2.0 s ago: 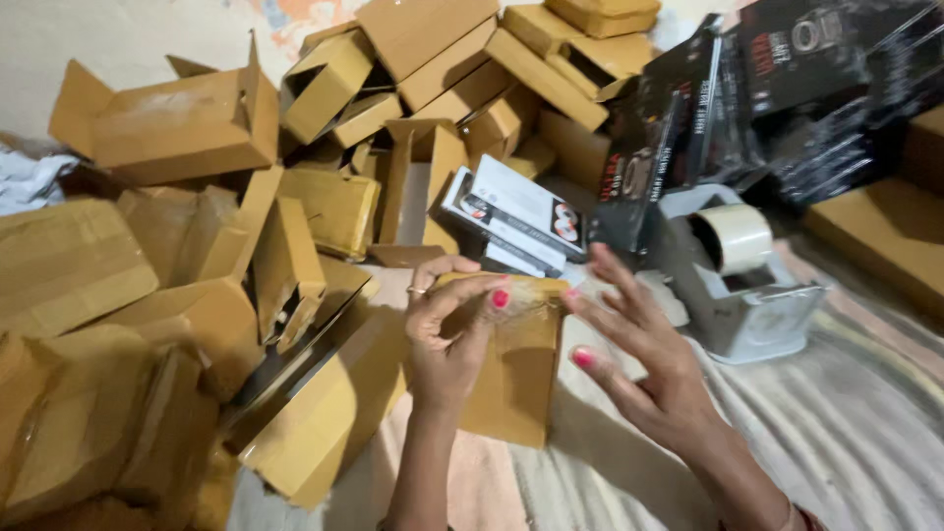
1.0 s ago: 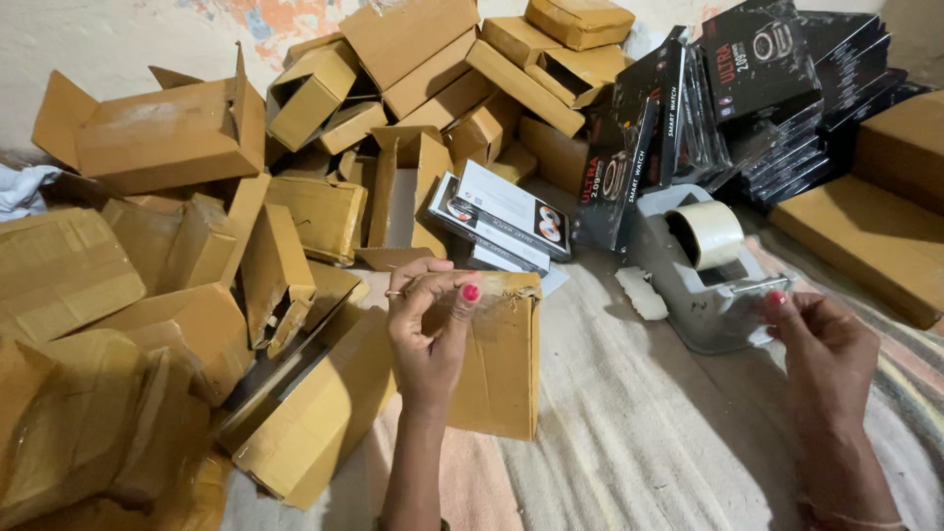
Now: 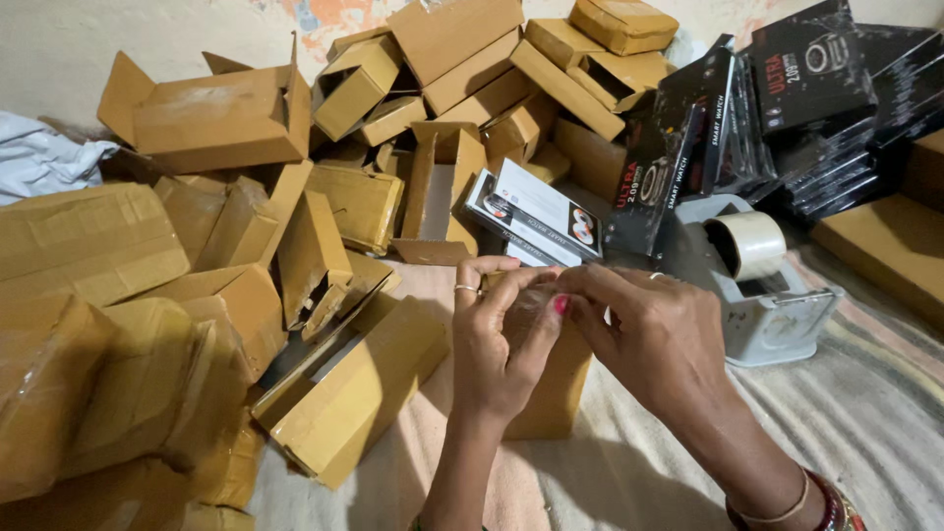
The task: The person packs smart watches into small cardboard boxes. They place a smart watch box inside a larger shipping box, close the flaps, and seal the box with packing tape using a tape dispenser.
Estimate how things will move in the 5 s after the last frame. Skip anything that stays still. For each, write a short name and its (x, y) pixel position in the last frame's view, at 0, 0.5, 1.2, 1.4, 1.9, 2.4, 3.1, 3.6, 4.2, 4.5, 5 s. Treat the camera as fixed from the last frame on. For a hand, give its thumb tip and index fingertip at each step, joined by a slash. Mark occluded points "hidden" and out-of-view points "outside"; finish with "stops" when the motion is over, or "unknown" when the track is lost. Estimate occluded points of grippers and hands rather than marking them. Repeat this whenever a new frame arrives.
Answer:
small brown cardboard box: (546, 369) (540, 374) (539, 357) (567, 332) (579, 356) (573, 356) (568, 368) (556, 359) outside outside outside
strip of clear tape: (549, 288) (538, 286) (526, 285) (578, 262) hidden hidden hidden hidden hidden hidden hidden
left hand: (556, 301)/(550, 273) (505, 281)/(507, 247) (515, 279)/(515, 266) (572, 305)/(498, 238) (593, 350)/(546, 310) (525, 319)/(482, 307) (531, 320)/(521, 322) (469, 309)/(485, 301) (473, 307)/(491, 302) (487, 310)/(501, 307) (501, 315)/(509, 311)
right hand: (563, 300)/(563, 280) (554, 325)/(542, 287) (545, 294)/(541, 278) (606, 265)/(601, 250) (568, 327)/(587, 276) (592, 300)/(622, 280) (579, 323)/(597, 275) (599, 309)/(622, 307) outside (927, 300)/outside (909, 314)/outside

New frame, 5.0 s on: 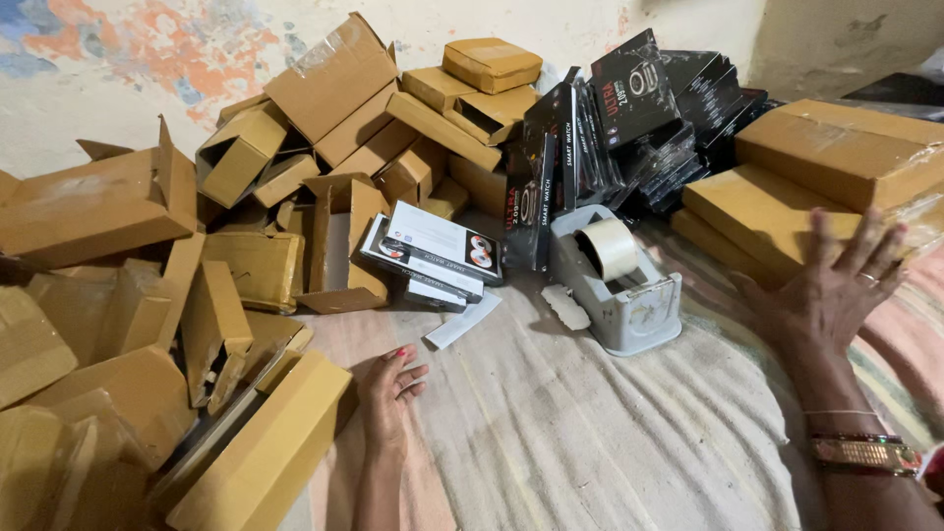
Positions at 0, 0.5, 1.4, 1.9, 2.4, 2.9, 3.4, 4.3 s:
black Ultra smart watch box: (432, 296) (432, 296) (423, 295) (448, 242) (446, 234) (493, 317) (438, 349) (437, 296)
black smart watch box with white back: (443, 240) (443, 240) (419, 235) (417, 221) (414, 201) stops
black Ultra smart watch box: (420, 270) (420, 270) (420, 270) (452, 172) (397, 241) stops
left hand: (395, 355)/(408, 348) (404, 359)/(409, 352) (405, 351)/(411, 346) (406, 352)/(411, 347) (400, 352)/(405, 346) (382, 343)/(383, 338) (403, 356)/(408, 348) (255, 372)/(200, 376)
right hand: (744, 287)/(821, 224) (752, 271)/(814, 235) (418, 330)/(432, 253) (466, 246)/(485, 218) (472, 231)/(486, 231) (480, 236)/(478, 239) (435, 279)/(443, 275) (458, 309)/(452, 309)

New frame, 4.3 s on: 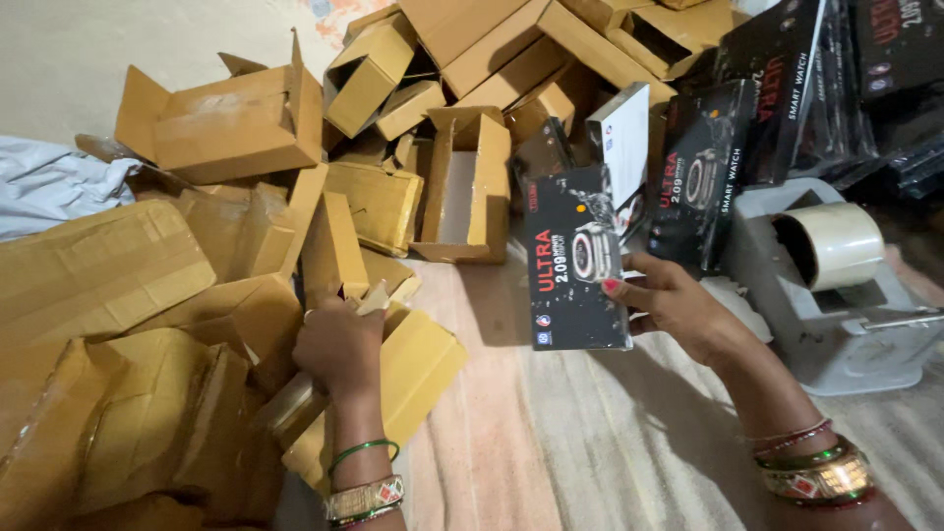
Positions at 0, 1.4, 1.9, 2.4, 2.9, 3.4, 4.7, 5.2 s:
small brown cardboard box with torn flap: (333, 254) (551, 368) (553, 378) (506, 382) (514, 387) stops
black Ultra smart watch box: (578, 260) (705, 151) (672, 182) (656, 200) (643, 221) (662, 212) (675, 216) (670, 244)
left hand: (378, 309)/(329, 305) (732, 458)/(699, 368) (655, 449)/(641, 317) (633, 376)/(595, 331) (631, 352)/(583, 303) (638, 355)/(585, 302) (634, 350)/(596, 311) (643, 348)/(578, 297)
right hand: (610, 283)/(597, 279) (737, 208)/(716, 191) (718, 211)/(717, 208) (665, 250)/(678, 231) (635, 269)/(652, 239) (652, 263)/(669, 235) (654, 271)/(666, 241) (663, 302)/(660, 293)

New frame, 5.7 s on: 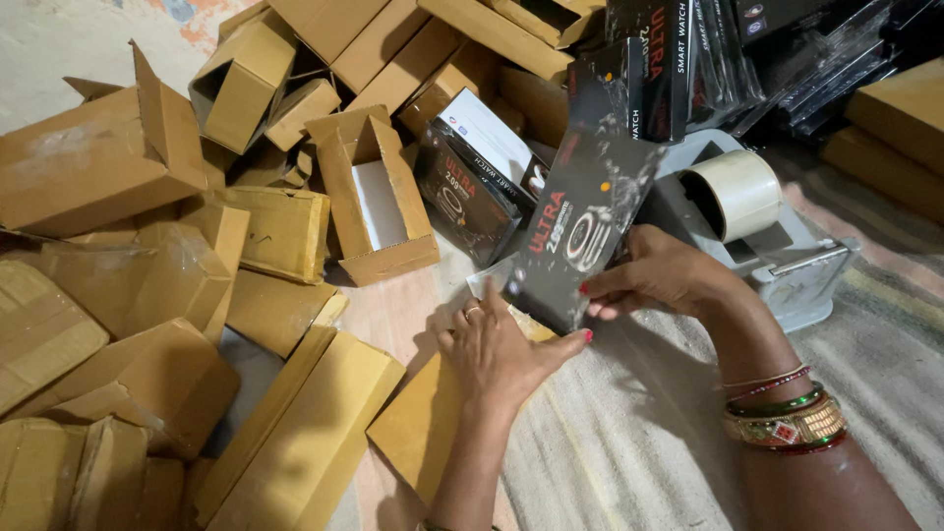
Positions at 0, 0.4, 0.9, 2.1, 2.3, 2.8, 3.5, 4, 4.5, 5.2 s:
small brown cardboard box with torn flap: (447, 403) (446, 399) (452, 360) (447, 349) (452, 332) (433, 332) (495, 359) (535, 374) (491, 368) (452, 377)
black Ultra smart watch box: (584, 229) (558, 231) (544, 178) (504, 245) (484, 267) (439, 280) (537, 285) (554, 268) (483, 274) (455, 296)
left hand: (586, 347)/(483, 278) (552, 370)/(465, 264) (557, 320)/(427, 223) (545, 324)/(394, 231) (534, 318)/(383, 236) (510, 300)/(359, 234) (502, 336)/(484, 296) (536, 322)/(480, 323) (468, 293)/(434, 259) (396, 276)/(381, 282)
right hand: (587, 287)/(583, 278) (558, 288)/(559, 273) (560, 242)/(624, 114) (552, 228)/(563, 241) (550, 238)/(527, 252) (497, 317)/(486, 275) (542, 300)/(536, 252) (576, 260)/(563, 260) (520, 279)/(501, 236) (523, 289)/(498, 251)

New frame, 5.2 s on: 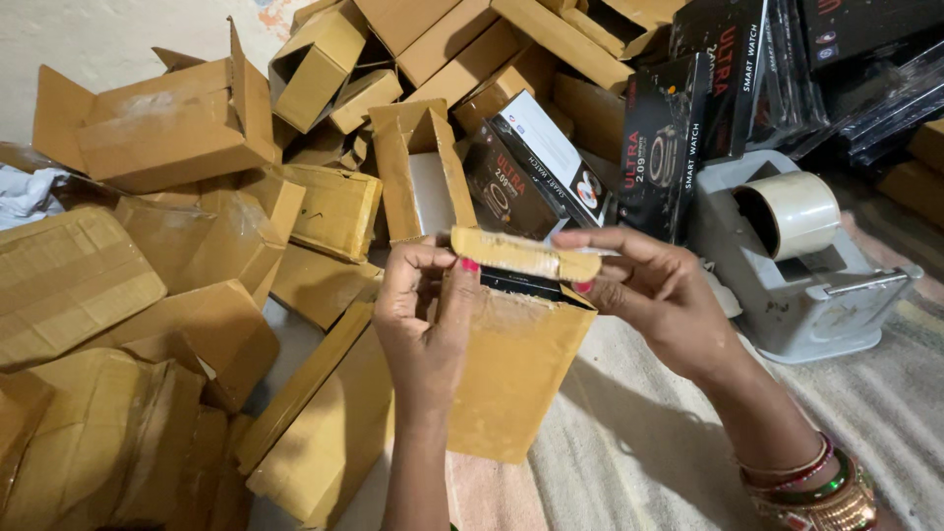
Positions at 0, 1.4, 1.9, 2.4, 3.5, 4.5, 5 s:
small brown cardboard box with torn flap: (509, 361) (505, 371) (500, 380) (488, 382) (477, 398) (476, 384) (475, 382)
strip of clear tape: hidden hidden hidden hidden (867, 246) (841, 283) (867, 313)
left hand: (466, 259)/(452, 263) (466, 269)/(466, 264) (453, 271)/(451, 285) (453, 284)/(478, 290) (494, 305)/(487, 291) (485, 291)/(475, 277) (483, 289)/(473, 274)
right hand: (584, 286)/(563, 246) (583, 314)/(530, 271) (604, 331)/(514, 293) (536, 363)/(509, 300) (906, 258)/(913, 274) (869, 312)/(876, 310) (889, 339)/(909, 344)

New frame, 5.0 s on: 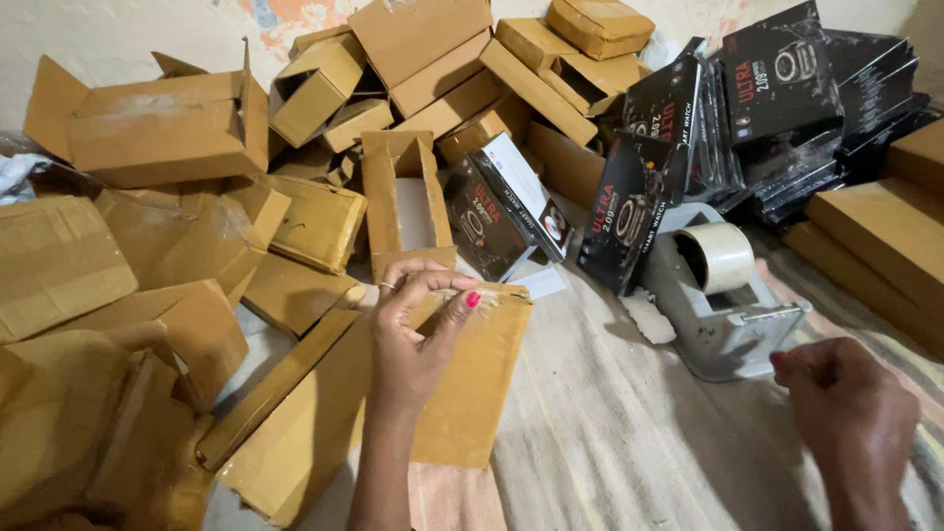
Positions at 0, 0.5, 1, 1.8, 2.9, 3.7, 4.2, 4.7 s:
small brown cardboard box with torn flap: (460, 376) (449, 381) (441, 373) (443, 370) (453, 370) (501, 311) (659, 262) (861, 200)
strip of clear tape: (771, 348) (467, 302) (454, 301) (450, 287) (466, 300) (513, 260) hidden hidden
left hand: (473, 297)/(466, 284) (456, 303)/(456, 283) (452, 302)/(456, 287) (431, 282)/(434, 262) (453, 296)/(452, 280) (471, 297)/(405, 235) (485, 306)/(439, 251) (479, 311)/(437, 259)
right hand: (787, 369)/(801, 375) (482, 317)/(498, 304) (474, 311)/(485, 297) (474, 299)/(469, 266) (492, 299)/(479, 285) (537, 270)/(537, 227) unknown

